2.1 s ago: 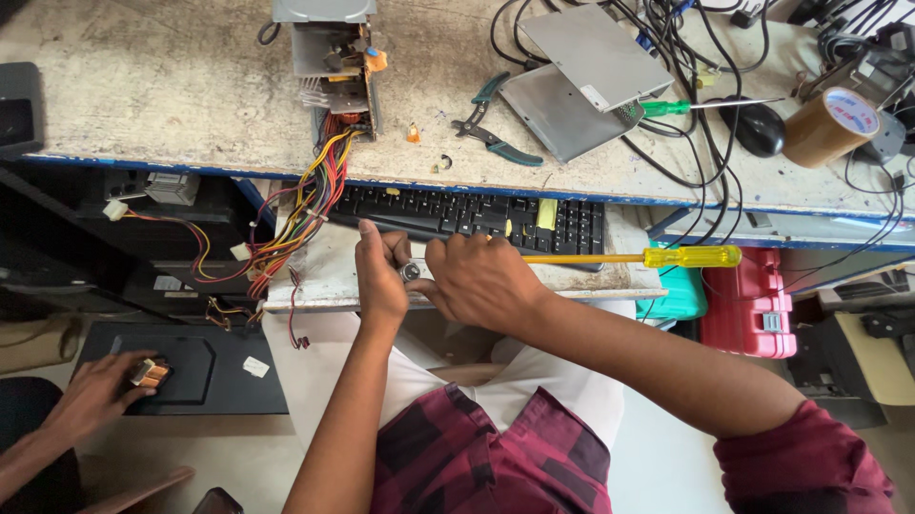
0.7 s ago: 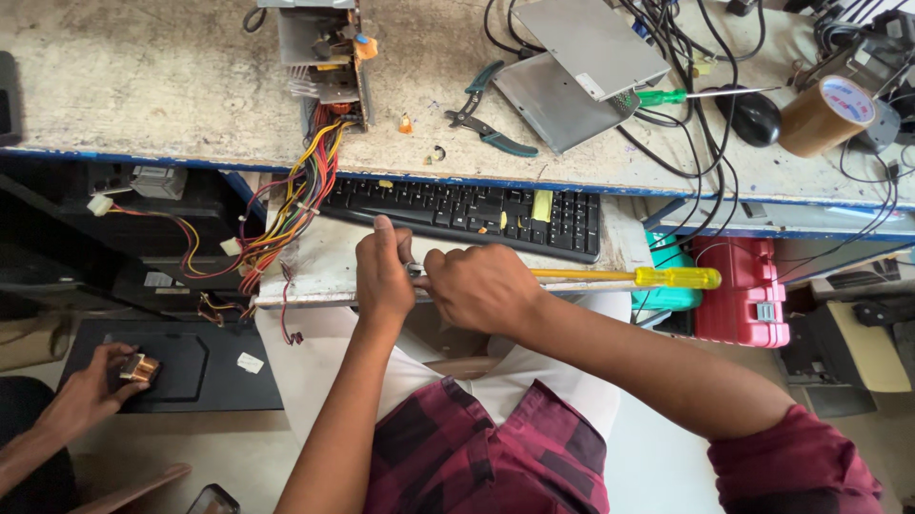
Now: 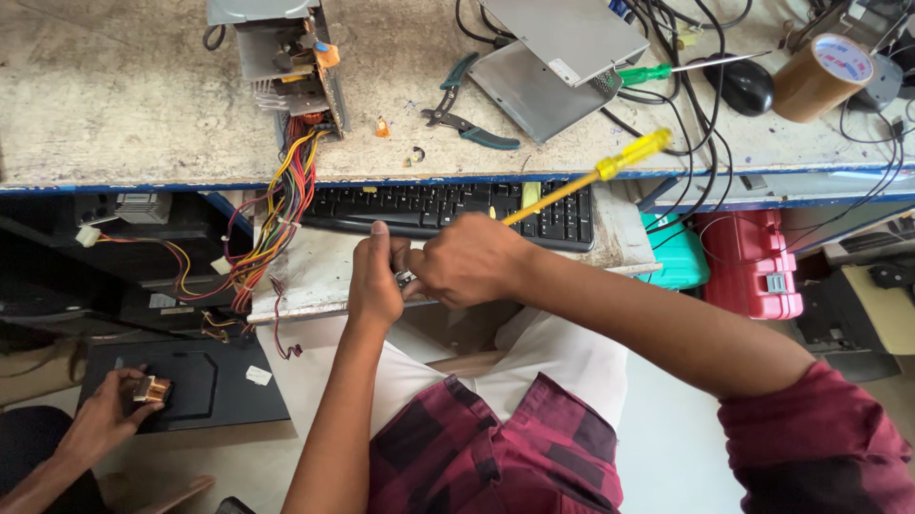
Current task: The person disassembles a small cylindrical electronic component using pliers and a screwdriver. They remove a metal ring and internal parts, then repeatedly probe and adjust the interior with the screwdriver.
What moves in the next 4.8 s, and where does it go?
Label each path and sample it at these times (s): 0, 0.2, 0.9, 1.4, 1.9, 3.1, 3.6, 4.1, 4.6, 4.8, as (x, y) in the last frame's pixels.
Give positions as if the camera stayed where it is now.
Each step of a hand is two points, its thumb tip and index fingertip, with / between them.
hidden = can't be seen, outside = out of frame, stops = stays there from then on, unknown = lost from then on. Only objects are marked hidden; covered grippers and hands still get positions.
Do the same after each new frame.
small cylindrical metal component: (403, 276) (402, 276) (389, 283) (397, 282) (406, 272) (405, 274) (397, 282) (402, 301) (421, 308) (427, 308)
long yellow screwdriver: (579, 184) (571, 174) (552, 186) (587, 235) (619, 249) (580, 231) (548, 230) (559, 239) stops
left hand: (375, 225)/(386, 272) (377, 226)/(387, 274) (359, 227)/(383, 272) (358, 231)/(388, 275) (369, 228)/(388, 271) (377, 227)/(385, 267) (354, 241)/(379, 275) (335, 269)/(397, 294) (348, 273)/(411, 296) (362, 277)/(419, 293)
right hand: (415, 289)/(433, 266) (411, 296)/(420, 265) (409, 300)/(421, 272) (404, 312)/(433, 273) (418, 296)/(454, 268) (428, 283)/(438, 269) (410, 296)/(437, 280) (425, 249)/(432, 240) (439, 260)/(436, 248) (437, 265)/(436, 252)

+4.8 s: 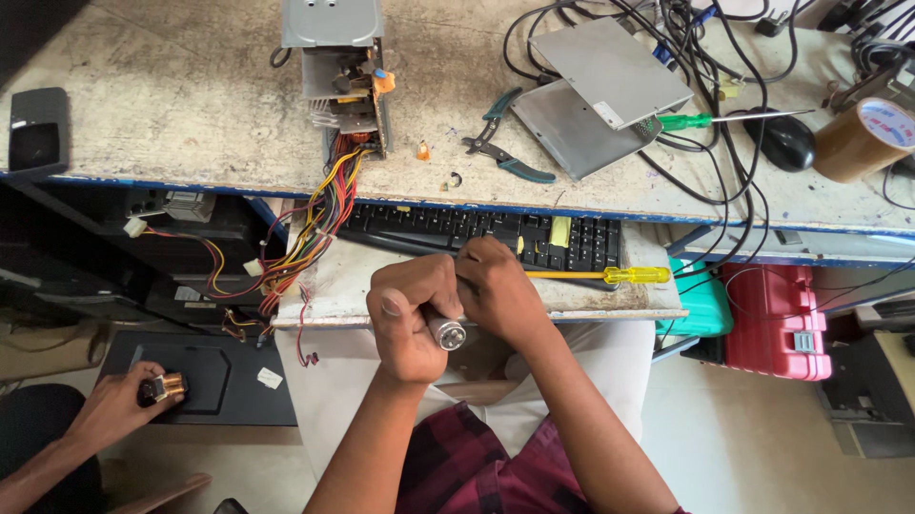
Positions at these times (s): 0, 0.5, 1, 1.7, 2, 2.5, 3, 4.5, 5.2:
small cylindrical metal component: (448, 331) (425, 269) (420, 270) (406, 232) (415, 245) (429, 279) (441, 281) stops
small flat grey metal piece: hidden hidden hidden (507, 261) (525, 295) stops
left hand: (389, 294)/(440, 316) (395, 225)/(442, 255) (402, 219)/(424, 255) (424, 241)/(426, 234) (433, 250)/(427, 260) (464, 279)/(435, 295) (471, 279)/(446, 296) (410, 255)/(440, 278) (415, 242)/(434, 280)
right hand: (457, 287)/(457, 275) (447, 277)/(445, 254) (432, 291)/(431, 258) (466, 252)/(470, 245) (762, 269)/(729, 270) (732, 229)/(737, 220) (789, 226)/(788, 225) (452, 301)/(447, 295) (449, 300)/(446, 295)

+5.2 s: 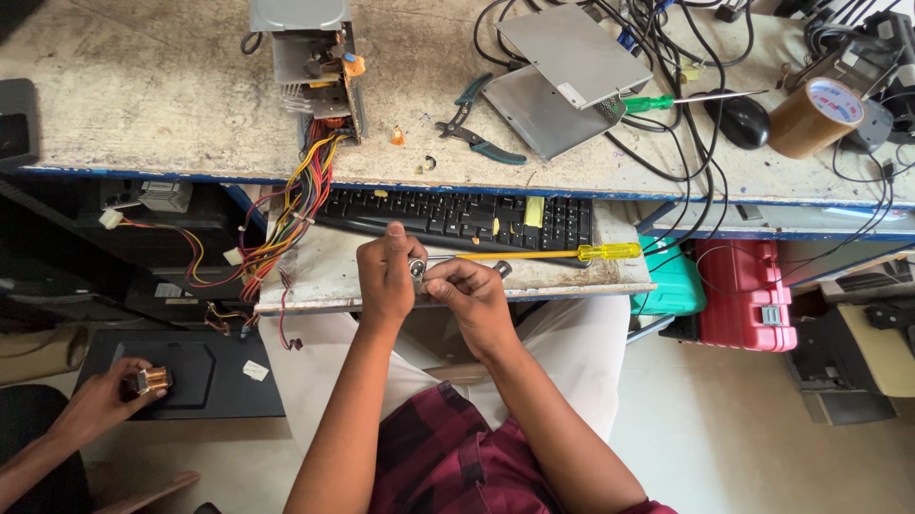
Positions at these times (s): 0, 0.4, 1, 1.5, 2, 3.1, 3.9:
small cylindrical metal component: (417, 267) (415, 267) (425, 261) (423, 255) (419, 257) (415, 247) (415, 248)
left hand: (395, 226)/(416, 265) (391, 234)/(419, 265) (408, 229)/(422, 256) (408, 224)/(420, 251) (399, 215)/(424, 252) (390, 214)/(419, 247) (394, 211)/(412, 259)
right hand: (431, 284)/(428, 280) (427, 283)/(424, 278) (427, 276)/(426, 273) (428, 271)/(425, 266) (437, 273)/(428, 265) (426, 258)/(428, 253) (432, 260)/(430, 251)

